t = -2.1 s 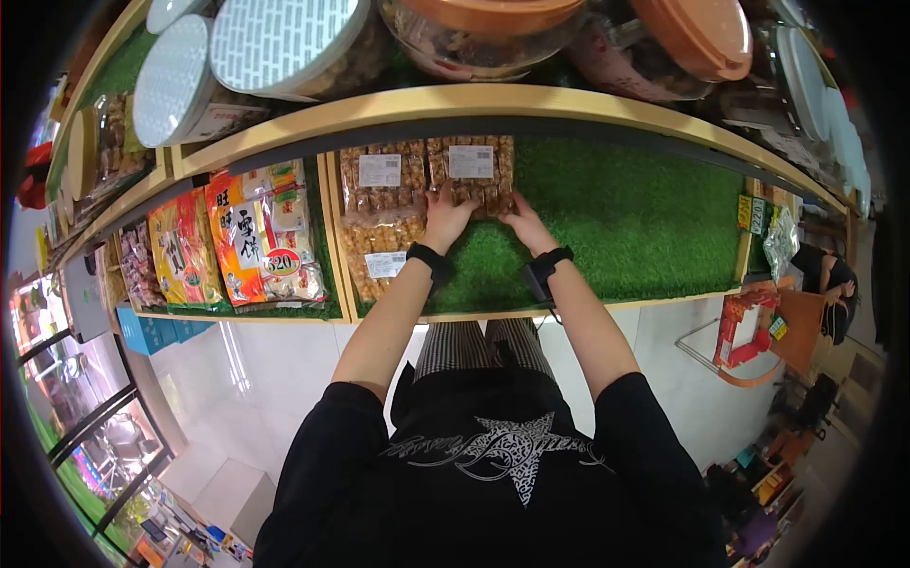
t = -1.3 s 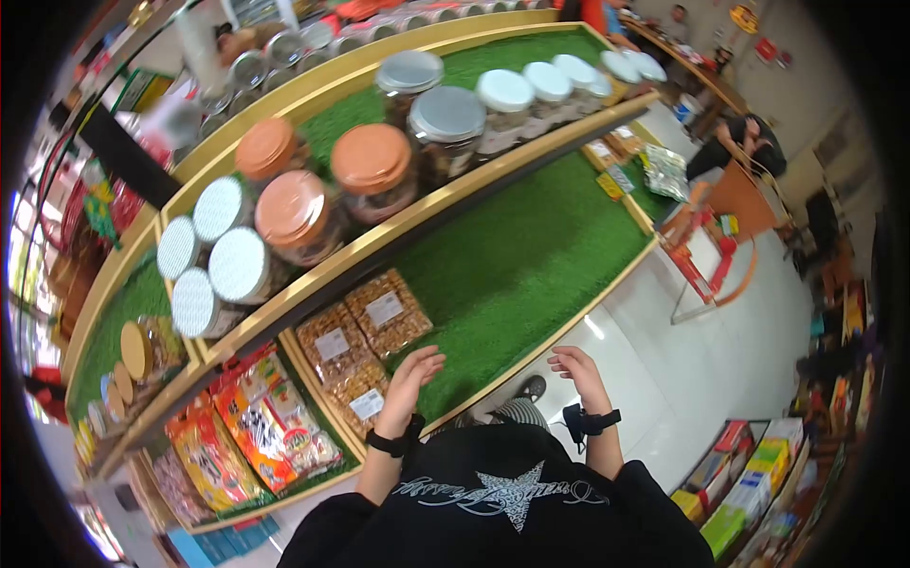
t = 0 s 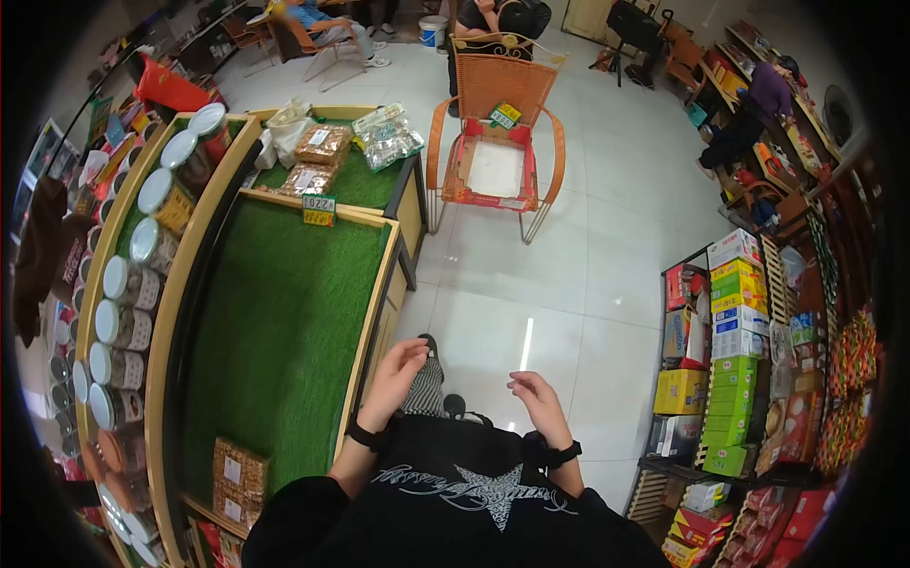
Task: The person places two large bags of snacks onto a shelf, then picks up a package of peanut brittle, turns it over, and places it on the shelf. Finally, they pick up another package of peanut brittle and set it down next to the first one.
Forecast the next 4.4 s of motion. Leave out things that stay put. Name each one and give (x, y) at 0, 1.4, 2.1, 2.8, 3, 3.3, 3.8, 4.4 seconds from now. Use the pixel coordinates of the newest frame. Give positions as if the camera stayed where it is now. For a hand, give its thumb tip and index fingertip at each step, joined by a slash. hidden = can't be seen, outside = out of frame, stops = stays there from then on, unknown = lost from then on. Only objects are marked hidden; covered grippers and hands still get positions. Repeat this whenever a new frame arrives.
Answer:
left hand: (422, 357)/(425, 344) (394, 140)/(391, 139) (354, 143)/(349, 145) (332, 130)/(330, 135) (323, 118)/(320, 122) (315, 139)/(312, 158) (325, 148)/(331, 155) (329, 137)/(336, 149)
right hand: (517, 387)/(513, 378) (457, 135)/(452, 135) (408, 123)/(403, 125) (365, 112)/(363, 114) (349, 101)/(345, 105) (342, 121)/(347, 125) (349, 127)/(354, 136) (355, 116)/(352, 125)

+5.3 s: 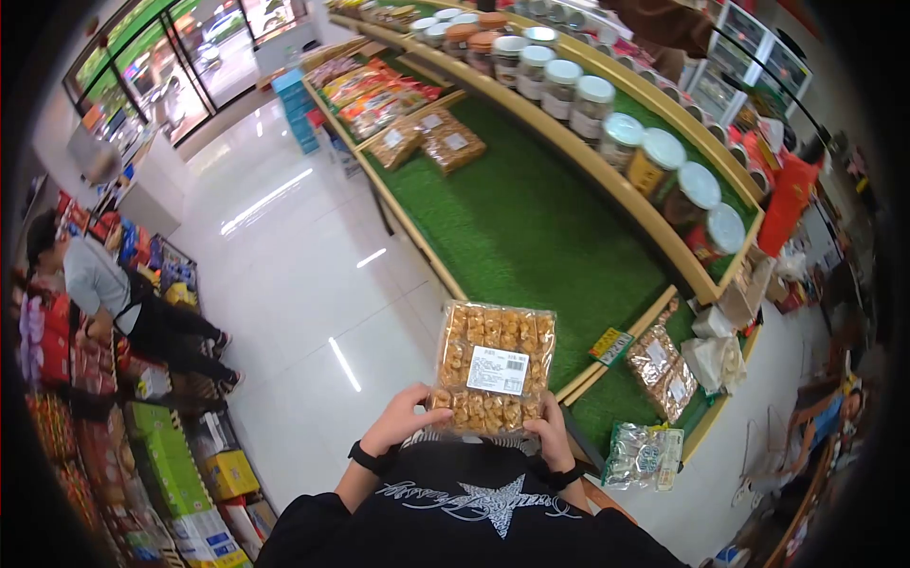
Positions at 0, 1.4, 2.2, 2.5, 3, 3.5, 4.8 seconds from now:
clear pack of peanut brittle: (495, 368) (353, 213) (309, 156) (328, 141) (382, 119) (408, 124) (423, 163)
left hand: (449, 415)/(441, 407) (329, 250)/(327, 264) (276, 170)/(283, 168) (293, 152)/(301, 149) (350, 126)/(361, 118) (379, 112)/(394, 110) (414, 150)/(413, 156)
right hand: (527, 421)/(530, 397) (390, 214)/(396, 211) (326, 168)/(335, 163) (343, 147)/(356, 142) (392, 128)/(410, 123) (406, 139)/(425, 144) (429, 168)/(441, 181)

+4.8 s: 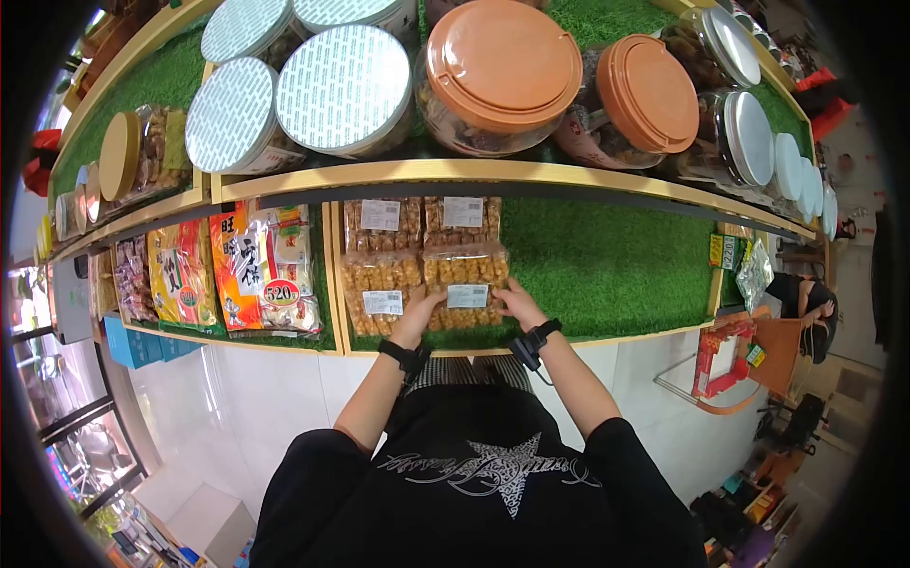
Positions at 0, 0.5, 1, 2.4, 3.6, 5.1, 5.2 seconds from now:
left hand: (437, 290)/(437, 292) (434, 311)/(431, 299) (509, 348)/(510, 330) (701, 437)/(703, 427) (773, 366)/(773, 355) (772, 273)/(766, 267) (768, 258)/(760, 256)
right hand: (493, 290)/(501, 275) (522, 305)/(519, 293) (584, 369)/(583, 355) (680, 467)/(681, 460) (776, 378)/(775, 374) (768, 267)/(763, 268) (757, 257)/(750, 257)

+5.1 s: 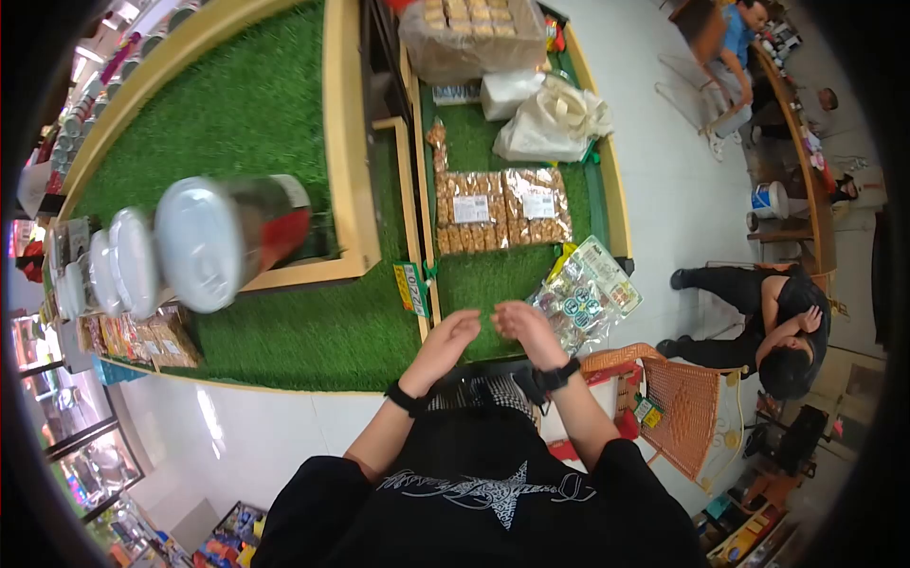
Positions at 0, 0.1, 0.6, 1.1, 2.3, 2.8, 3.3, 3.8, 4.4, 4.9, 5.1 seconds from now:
clear pack of peanut brittle: (471, 212) (471, 212) (471, 212) (469, 203) (381, 384) (338, 470) (344, 488) (278, 516) (244, 546) (196, 512) (160, 484)
left hand: (475, 328)/(479, 313) (485, 294)/(489, 287) (457, 247)/(457, 253) (455, 227)/(459, 235) (359, 452)/(364, 415) (357, 527)/(338, 496) (376, 540)/(360, 514) (318, 553)/(302, 531) (282, 567)/(274, 554) (227, 535)/(216, 523) (191, 509)/(180, 498)
right hand: (513, 308)/(499, 309) (510, 285)/(495, 285) (501, 248)/(490, 252) (508, 228)/(492, 239) (457, 441)/(453, 404) (423, 483)/(409, 459) (426, 488)/(412, 468) (329, 518)/(317, 492) (264, 543)/(254, 524) (214, 504)/(209, 488) (176, 477)/(170, 458)

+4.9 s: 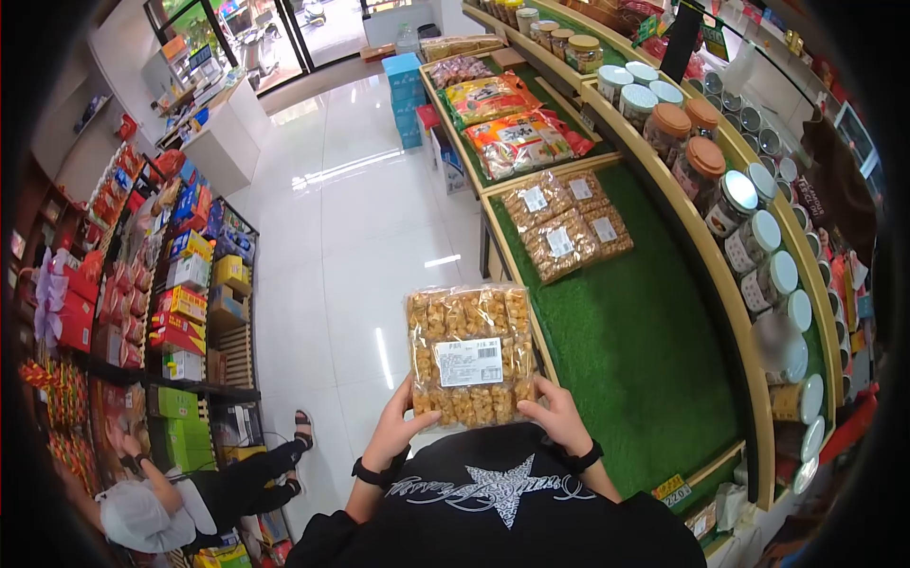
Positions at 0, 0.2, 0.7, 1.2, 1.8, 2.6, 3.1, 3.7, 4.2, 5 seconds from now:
clear pack of peanut brittle: (471, 355) (516, 280) (600, 254) (638, 233) (612, 278) (612, 281) (620, 283) stops
left hand: (440, 415)/(421, 368) (479, 348)/(459, 302) (548, 292)/(546, 262) (586, 240)/(594, 235) (572, 278)/(581, 277) (590, 280)/(595, 279) (586, 220)/(591, 224) (624, 322)/(631, 328) (559, 502)/(569, 509) (605, 567)/outside
right hand: (519, 407)/(522, 383) (556, 342)/(557, 316) (601, 327)/(615, 312) (619, 290)/(626, 296) (592, 324)/(590, 328) (608, 310)/(611, 319) (568, 356)/(567, 356) (588, 418)/(596, 420) (497, 551)/(504, 551) outside

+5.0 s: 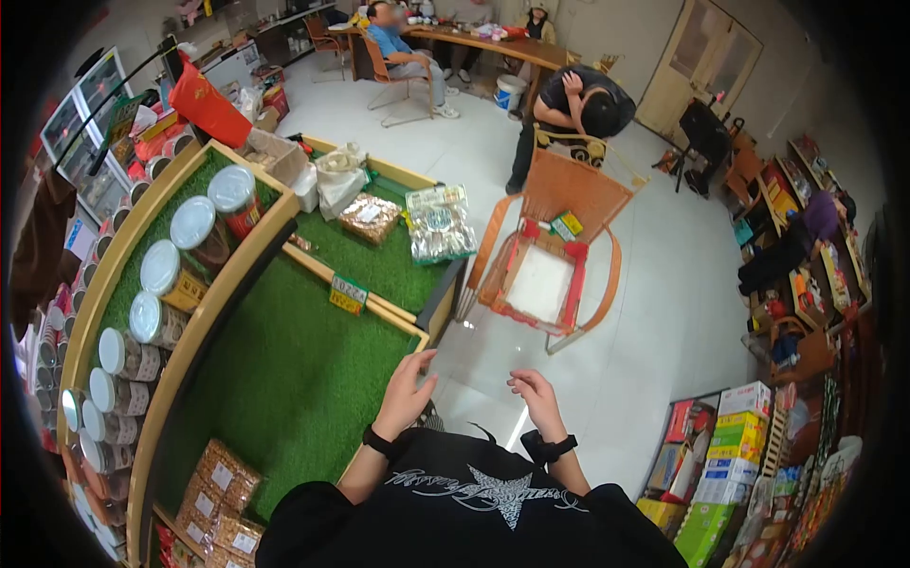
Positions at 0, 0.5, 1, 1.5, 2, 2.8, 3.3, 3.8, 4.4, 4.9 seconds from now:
clear pack of peanut brittle: (370, 217) (370, 217) (370, 217) (370, 217) (368, 219) (389, 241) (353, 316) (367, 523) outside outside
left hand: (435, 377)/(433, 353) (396, 308)/(393, 290) (386, 239)/(382, 235) (361, 207)/(360, 209) (367, 229)/(368, 248) (392, 246)/(385, 268) (389, 341)/(353, 371) (423, 552)/outside outside outside
right hand: (517, 381)/(512, 375) (477, 315)/(471, 311) (430, 219)/(426, 221) (392, 182)/(391, 185) (389, 209)/(394, 208) (422, 218)/(417, 229) (401, 281)/(380, 287) (401, 475)/(368, 475) (332, 534)/(305, 534) (275, 542)/(256, 534)

